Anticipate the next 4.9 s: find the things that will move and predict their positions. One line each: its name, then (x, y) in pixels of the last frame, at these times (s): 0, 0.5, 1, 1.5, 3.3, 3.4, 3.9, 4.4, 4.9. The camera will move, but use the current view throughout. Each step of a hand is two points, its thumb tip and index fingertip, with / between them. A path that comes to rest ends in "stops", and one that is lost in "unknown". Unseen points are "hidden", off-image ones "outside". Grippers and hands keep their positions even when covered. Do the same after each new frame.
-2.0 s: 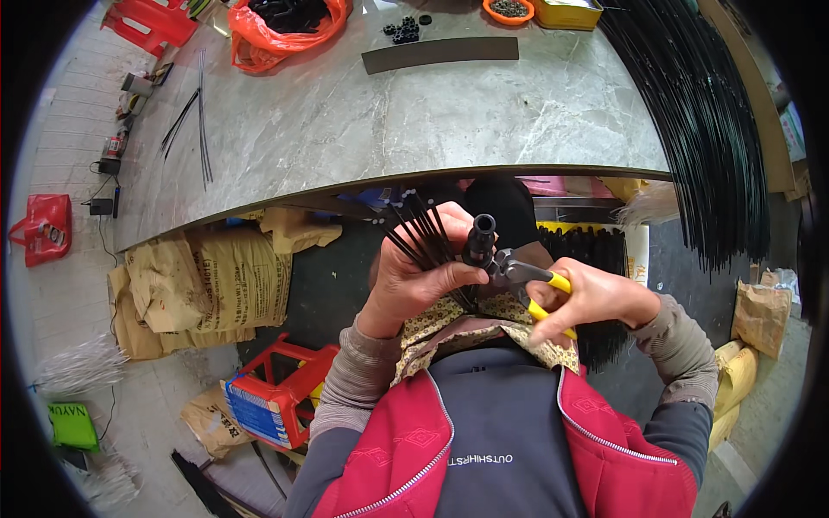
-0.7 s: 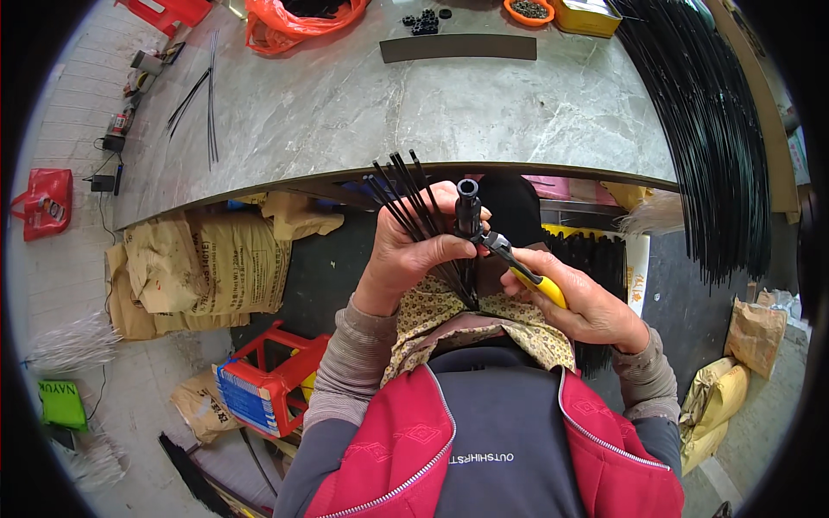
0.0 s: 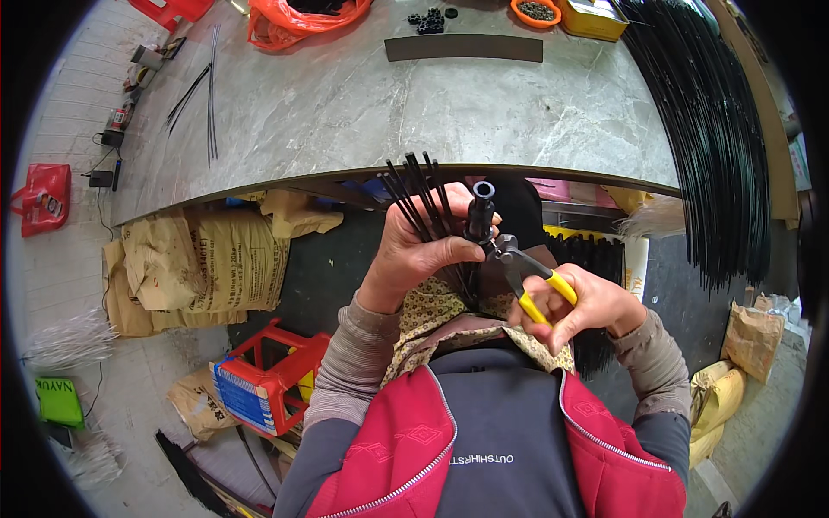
bundle of black umbrella ribs with plastic hub: (444, 234) (436, 227) (450, 233) (453, 235) (440, 250) (438, 251) (431, 232) (403, 229) (403, 236)
yellow-handled pliers: (531, 278) (533, 246) (537, 261) (542, 261) (522, 273) (522, 274) (556, 208) (518, 249) (502, 270)
left hand: (485, 255)/(484, 217) (478, 234)/(471, 201) (495, 245)/(488, 215) (499, 251)/(490, 221) (488, 263)/(468, 228) (487, 264)/(469, 227) (470, 243)/(455, 209) (425, 232)/(425, 197) (430, 246)/(430, 206)
right hand: (546, 354)/(516, 314) (545, 269)/(557, 219) (539, 290)/(537, 243) (564, 284)/(547, 225) (517, 301)/(529, 258) (517, 298)/(527, 261) (564, 233)/(567, 204) (521, 279)/(512, 267) (507, 299)/(496, 290)

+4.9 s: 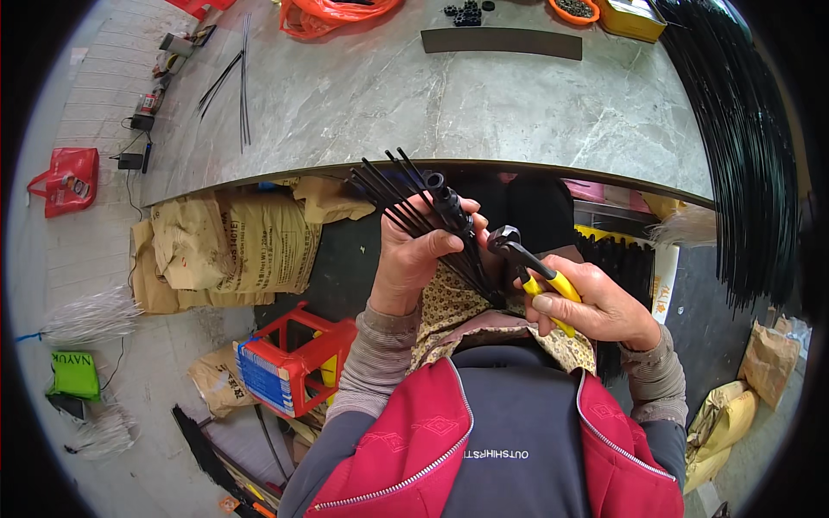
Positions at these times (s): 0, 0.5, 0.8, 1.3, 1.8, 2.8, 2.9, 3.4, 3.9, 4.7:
bundle of black umbrella ribs with plastic hub: (438, 231) (442, 228) (451, 234) (459, 239) (461, 238) (461, 245) (460, 247) (468, 250) (471, 248) (467, 238)
yellow-handled pliers: (535, 272) (533, 275) (551, 259) (564, 239) (563, 238) (560, 290) (562, 294) (572, 298) (576, 294) (568, 285)
left hand: (464, 243)/(466, 202) (478, 241)/(471, 198) (488, 249)/(481, 206) (502, 253)/(494, 219) (506, 253)/(494, 223) (502, 265)/(500, 227) (502, 269)/(501, 229) (505, 276)/(509, 236) (509, 276)/(512, 237) (506, 265)/(505, 224)
right hand: (537, 302)/(526, 291) (536, 305)/(523, 289) (555, 280)/(546, 242) (591, 241)/(573, 195) (598, 233)/(578, 189) (565, 323)/(557, 302) (567, 321)/(559, 306) (578, 318)/(566, 315) (577, 322)/(575, 315) (576, 307)/(564, 300)

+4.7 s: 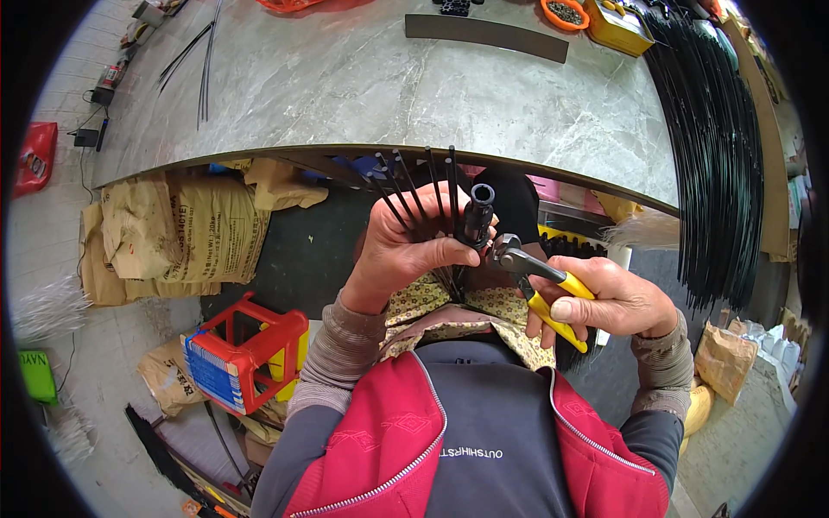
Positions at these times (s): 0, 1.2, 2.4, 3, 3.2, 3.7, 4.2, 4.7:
bundle of black umbrella ribs with plastic hub: (439, 231) (445, 237) (422, 208) (432, 199) (432, 193) (435, 187) stops
yellow-handled pliers: (540, 282) (556, 285) (584, 59) (589, 65) stops
small orange fruit: hidden hidden (610, 4) (610, 4) (610, 4) (621, 14) (650, 46) hidden
left hand: (480, 261)/(479, 218) (486, 268)/(487, 224) (451, 218)/(446, 185) (464, 213)/(455, 183) (464, 207)/(456, 178) (464, 201)/(457, 171) stops
right hand: (552, 304)/(535, 297) (567, 305)/(553, 292) (563, 89)/(587, 75) (596, 48)/(603, 52) (596, 37)/(604, 42) (604, 7)/(615, 12) (639, 51)/(616, 46) (746, 432)/(711, 427)

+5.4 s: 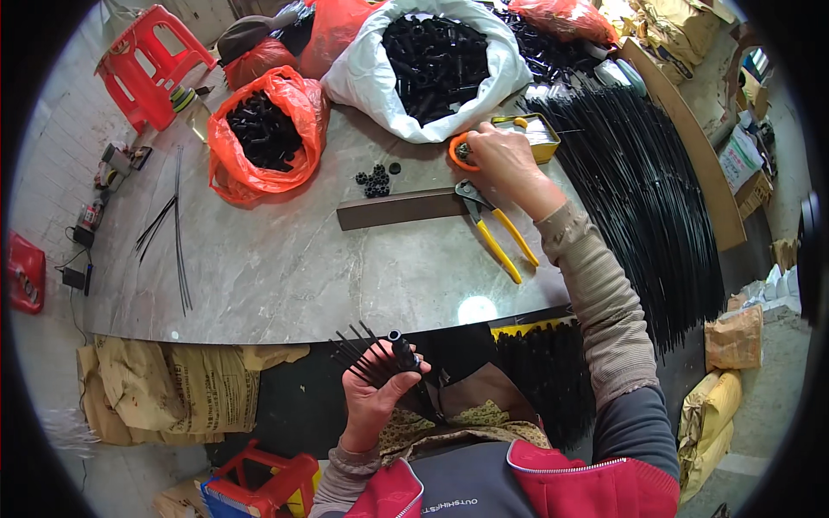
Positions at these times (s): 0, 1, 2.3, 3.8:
bundle of black umbrella ribs with plastic hub: (391, 369) (396, 383) hidden (376, 399)
right hand: (468, 160)/(483, 151) (502, 180)/(494, 185) (473, 259)/(470, 252) (418, 381)/(414, 376)

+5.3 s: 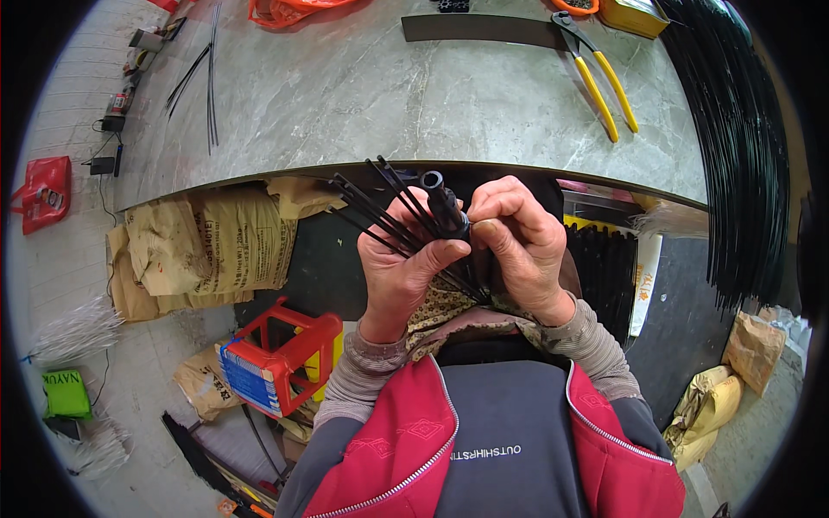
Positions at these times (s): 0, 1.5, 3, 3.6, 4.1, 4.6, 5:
bundle of black umbrella ribs with plastic hub: (420, 240) (415, 224) (424, 226) (429, 225) stops
yellow-handled pliers: (592, 69) (625, 108) (532, 255) (537, 249) (532, 244) (531, 235) (548, 230)
left hand: (469, 244)/(447, 208) (441, 222)/(441, 188) (457, 232)/(451, 198) (462, 231)/(455, 193) (459, 226)/(449, 203) (457, 220)/(451, 188) (459, 219)/(455, 185)
right hand: (476, 223)/(475, 215) (638, 110)/(593, 115) (536, 289)/(523, 271) (538, 282)/(531, 251) (532, 271)/(531, 252) (533, 267)/(519, 237) (553, 266)/(547, 244)

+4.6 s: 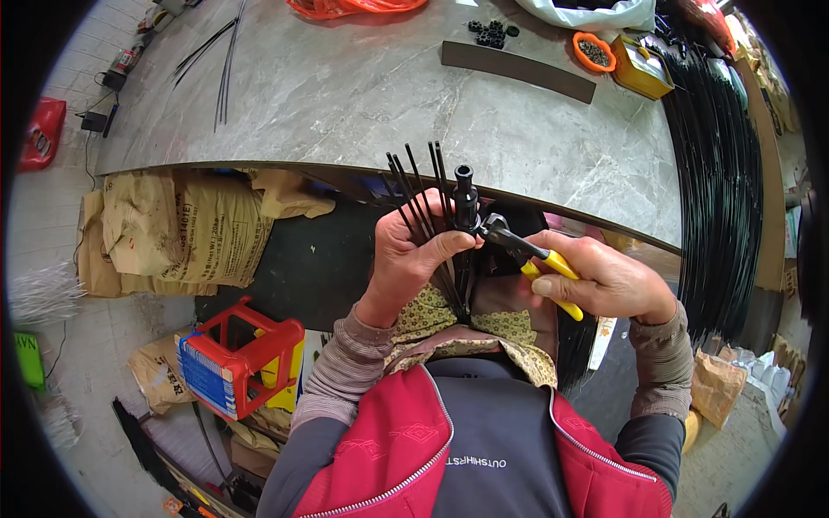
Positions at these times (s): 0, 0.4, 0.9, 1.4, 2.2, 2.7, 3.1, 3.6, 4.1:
bundle of black umbrella ribs with plastic hub: (440, 231) (443, 234) (449, 235) (445, 227) (419, 236) (367, 220) (331, 242) (319, 272) (385, 302)
yellow-handled pliers: (535, 260) (553, 257) (555, 258) (530, 257) (654, 101) (667, 115) stops
left hand: (470, 239)/(468, 209) (473, 239)/(472, 206) (479, 246)/(479, 214) (461, 230)/(454, 212) (474, 298)/(466, 302) (447, 267)/(436, 280) (348, 221)/(357, 232) (317, 246)/(328, 259) (377, 274)/(382, 288)
right hand: (536, 288)/(522, 261) (557, 288)/(548, 269) (554, 287)/(554, 275) (523, 282)/(532, 279) (638, 109)/(667, 103) (640, 146)/(667, 127) (579, 281)/(573, 271) (582, 275)/(589, 255) (456, 275)/(462, 266)

